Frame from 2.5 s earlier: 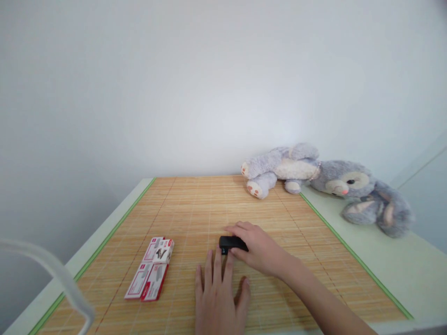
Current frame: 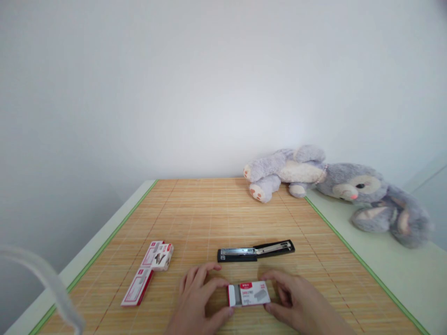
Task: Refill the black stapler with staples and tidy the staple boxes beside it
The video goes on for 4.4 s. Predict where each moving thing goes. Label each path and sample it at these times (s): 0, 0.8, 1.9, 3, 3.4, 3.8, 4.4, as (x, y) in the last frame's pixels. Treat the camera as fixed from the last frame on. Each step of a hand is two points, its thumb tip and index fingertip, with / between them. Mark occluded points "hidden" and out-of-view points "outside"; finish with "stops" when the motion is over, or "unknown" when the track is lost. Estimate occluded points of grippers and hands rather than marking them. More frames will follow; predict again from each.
black stapler: (254, 252) (254, 252) (254, 252) (261, 265) (258, 267) (287, 261) (266, 266)
red and white staple box with staples picture: (251, 294) (233, 295) (250, 296) (244, 297) stops
left hand: (226, 308)/(230, 288) (224, 307)/(227, 286) (240, 320)/(241, 289) (223, 280)/(227, 264) (224, 280)/(227, 265) (224, 282)/(227, 265) (217, 275)/(224, 253)
right hand: (270, 306)/(262, 289) (244, 289)/(243, 298) (266, 313)/(253, 292) (241, 268)/(236, 269) (248, 275)/(245, 276) (223, 260)/(222, 251) (191, 288)/(182, 275)

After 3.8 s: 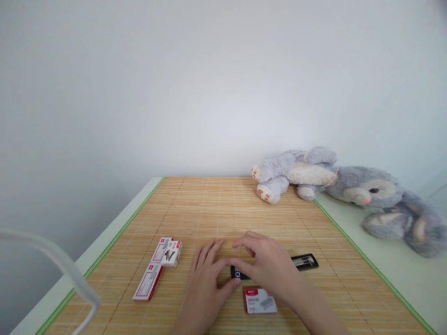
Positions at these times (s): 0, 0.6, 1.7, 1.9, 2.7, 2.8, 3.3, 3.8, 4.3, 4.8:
black stapler: (297, 264) (275, 268) (258, 267) (252, 264) (259, 255) (266, 262) (270, 276) (262, 277) stops
red and white staple box with staples picture: (260, 301) (260, 301) (260, 301) (260, 301) (260, 303) (252, 301) (238, 291) (249, 287) stops
left hand: (233, 281)/(236, 264) (225, 275)/(232, 253) (234, 282)/(238, 267) (235, 281)/(238, 266) (261, 325)/(265, 286) (252, 313)/(261, 280) (240, 325)/(239, 269) (255, 317)/(249, 288) (257, 324)/(246, 263) (159, 268)/(151, 255)
right hand: (234, 260)/(232, 251) (202, 286)/(193, 272) (275, 261)/(269, 250) (254, 265)/(249, 258) (256, 256)/(257, 260) (260, 255)/(260, 258) (272, 307)/(262, 271) (269, 313)/(257, 276) (270, 316)/(257, 271) (269, 319)/(265, 263)

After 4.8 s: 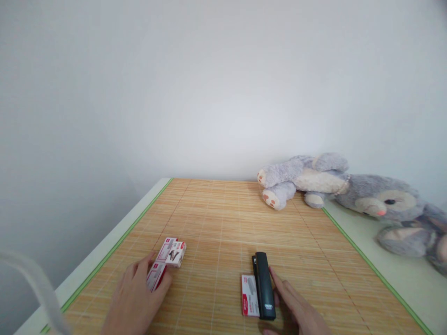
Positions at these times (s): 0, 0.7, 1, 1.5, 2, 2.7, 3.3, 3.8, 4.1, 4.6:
white staple box with pink border: (156, 275) (247, 292) (248, 294) (250, 294) (250, 294) (250, 294) hidden hidden hidden hidden
white staple box with pink border: (166, 249) (166, 249) (166, 249) (166, 249) (166, 249) (193, 273) (249, 291) stops
small white box with staple remover picture: (176, 253) (176, 253) (176, 253) (176, 253) (176, 253) (176, 253) (176, 253) (176, 253) (176, 253) (243, 257)
left hand: (163, 267)/(156, 253) (247, 285)/(238, 268) (242, 282)/(241, 274) (247, 279)/(242, 272) (168, 254)/(153, 249) (199, 279)/(186, 269) (255, 299)/(241, 274) unknown
right hand: (271, 330)/(269, 271) (272, 327)/(266, 274) (271, 323)/(262, 281) (270, 324)/(261, 282) (269, 322)/(275, 266) (269, 322)/(272, 267) (268, 327)/(261, 276) (267, 326)/(258, 277) (266, 330)/(258, 278) (265, 324)/(255, 283)

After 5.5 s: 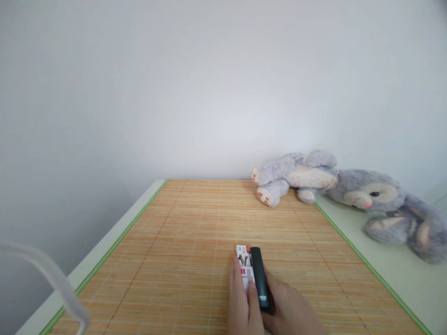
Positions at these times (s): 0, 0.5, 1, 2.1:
black stapler: (260, 278) (325, 271) (338, 274) (333, 264)
white staple box with pink border: (248, 281) (315, 276) (327, 283) (327, 283)
small white box with staple remover picture: (244, 256) (298, 252) (310, 254) (310, 254)
left hand: (247, 281)/(236, 260) (321, 290)/(291, 256) (311, 280)/(294, 248) (253, 281)/(245, 248)
right hand: (263, 310)/(251, 271) (327, 300)/(313, 281) (341, 307)/(327, 282) unknown

